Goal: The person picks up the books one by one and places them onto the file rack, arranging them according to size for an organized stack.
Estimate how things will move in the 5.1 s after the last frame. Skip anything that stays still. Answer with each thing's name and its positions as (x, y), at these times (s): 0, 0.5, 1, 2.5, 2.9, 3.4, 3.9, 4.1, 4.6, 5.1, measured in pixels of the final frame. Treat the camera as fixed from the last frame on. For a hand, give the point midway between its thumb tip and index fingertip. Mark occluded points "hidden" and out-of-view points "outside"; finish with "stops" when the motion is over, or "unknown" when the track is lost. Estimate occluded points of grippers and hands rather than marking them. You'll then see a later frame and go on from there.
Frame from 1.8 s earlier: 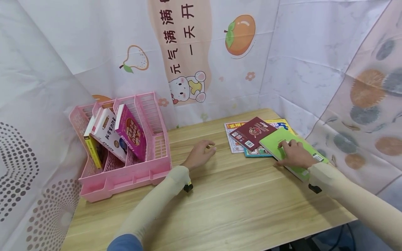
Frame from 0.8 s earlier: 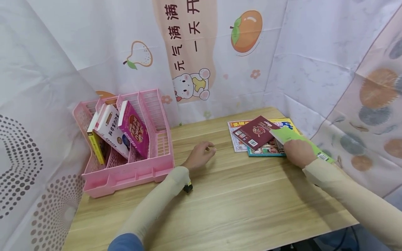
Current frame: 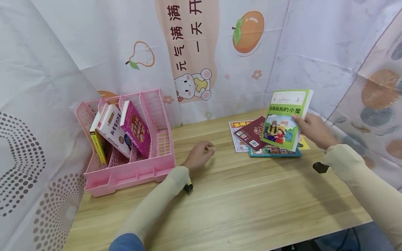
green book: (286, 119) (274, 126) (253, 135) (222, 130) (209, 125) (197, 117) (182, 115) (177, 117) (163, 116) (151, 119)
left hand: (218, 148) (219, 150) (228, 154) (222, 151) (212, 145) (202, 140) (189, 136) (184, 135) (173, 137) (161, 137)
right hand: (297, 115) (289, 129) (269, 135) (245, 144) (239, 147) (230, 150) (219, 152) (213, 154) (203, 156) (192, 159)

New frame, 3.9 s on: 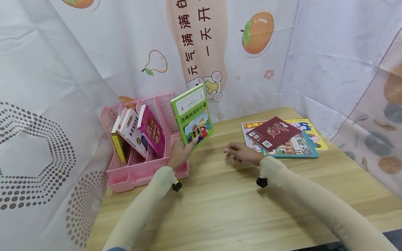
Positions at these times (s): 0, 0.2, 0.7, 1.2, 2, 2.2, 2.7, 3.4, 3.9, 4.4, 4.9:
green book: (192, 116) (188, 118) (175, 117) (164, 120) (153, 124) (149, 124) (139, 125) (144, 127) (152, 130) stops
left hand: (200, 136) (195, 136) (184, 137) (174, 137) (164, 143) (161, 140) (152, 143) (151, 146) (160, 147) (162, 145) (163, 142)
right hand: (229, 152) (224, 154) (213, 156) (203, 159) (187, 157) (186, 156) (185, 156) (185, 156) (184, 152) (184, 152) (186, 156)

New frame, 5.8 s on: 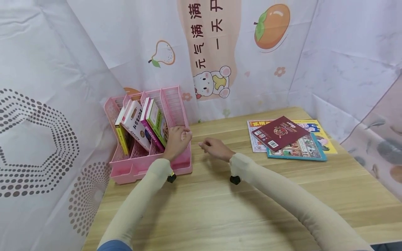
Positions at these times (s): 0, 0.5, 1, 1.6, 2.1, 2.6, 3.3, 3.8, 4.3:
left hand: (194, 132) (204, 135) (213, 138) (221, 142) (226, 145) (225, 145) (224, 146) stops
right hand: (204, 147) (218, 143) (234, 139) (257, 135) (291, 137) (295, 137) (291, 138) (285, 139) (287, 139)

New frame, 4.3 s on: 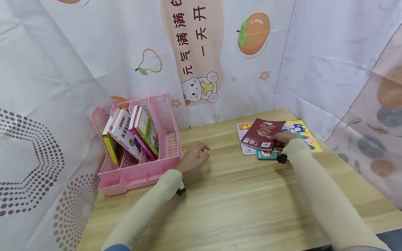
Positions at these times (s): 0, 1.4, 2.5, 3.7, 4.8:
maroon book: (264, 134) (229, 122) (210, 120) (176, 116) (144, 122)
left hand: (213, 152) (231, 151) (211, 140) (180, 138) (151, 144)
right hand: (275, 139) (229, 134) (236, 135) (213, 156) (183, 157)

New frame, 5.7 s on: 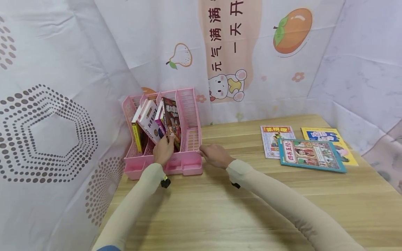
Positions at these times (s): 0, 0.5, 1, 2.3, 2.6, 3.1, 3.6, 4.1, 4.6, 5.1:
left hand: (174, 137) (177, 138) (181, 138) (182, 137) (186, 134) (195, 132) (211, 135) (227, 139) (240, 144) (250, 148)
right hand: (204, 155) (205, 156) (207, 158) (205, 148) (204, 145) (213, 139) (228, 137) (243, 137) (258, 136) (274, 137)

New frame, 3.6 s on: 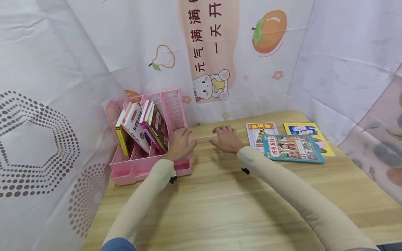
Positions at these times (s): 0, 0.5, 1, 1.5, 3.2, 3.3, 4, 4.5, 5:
teal picture book: (293, 148) (293, 148) (293, 148) (293, 148) (295, 150) (295, 150) (280, 137) (269, 135) (260, 139)
left hand: (197, 135) (213, 138) (226, 142) (236, 146) (243, 151) (242, 151) (251, 153) (255, 159) (256, 168)
right hand: (214, 136) (228, 135) (243, 134) (258, 134) (316, 147) (314, 148) (299, 141) (284, 138) (274, 141)

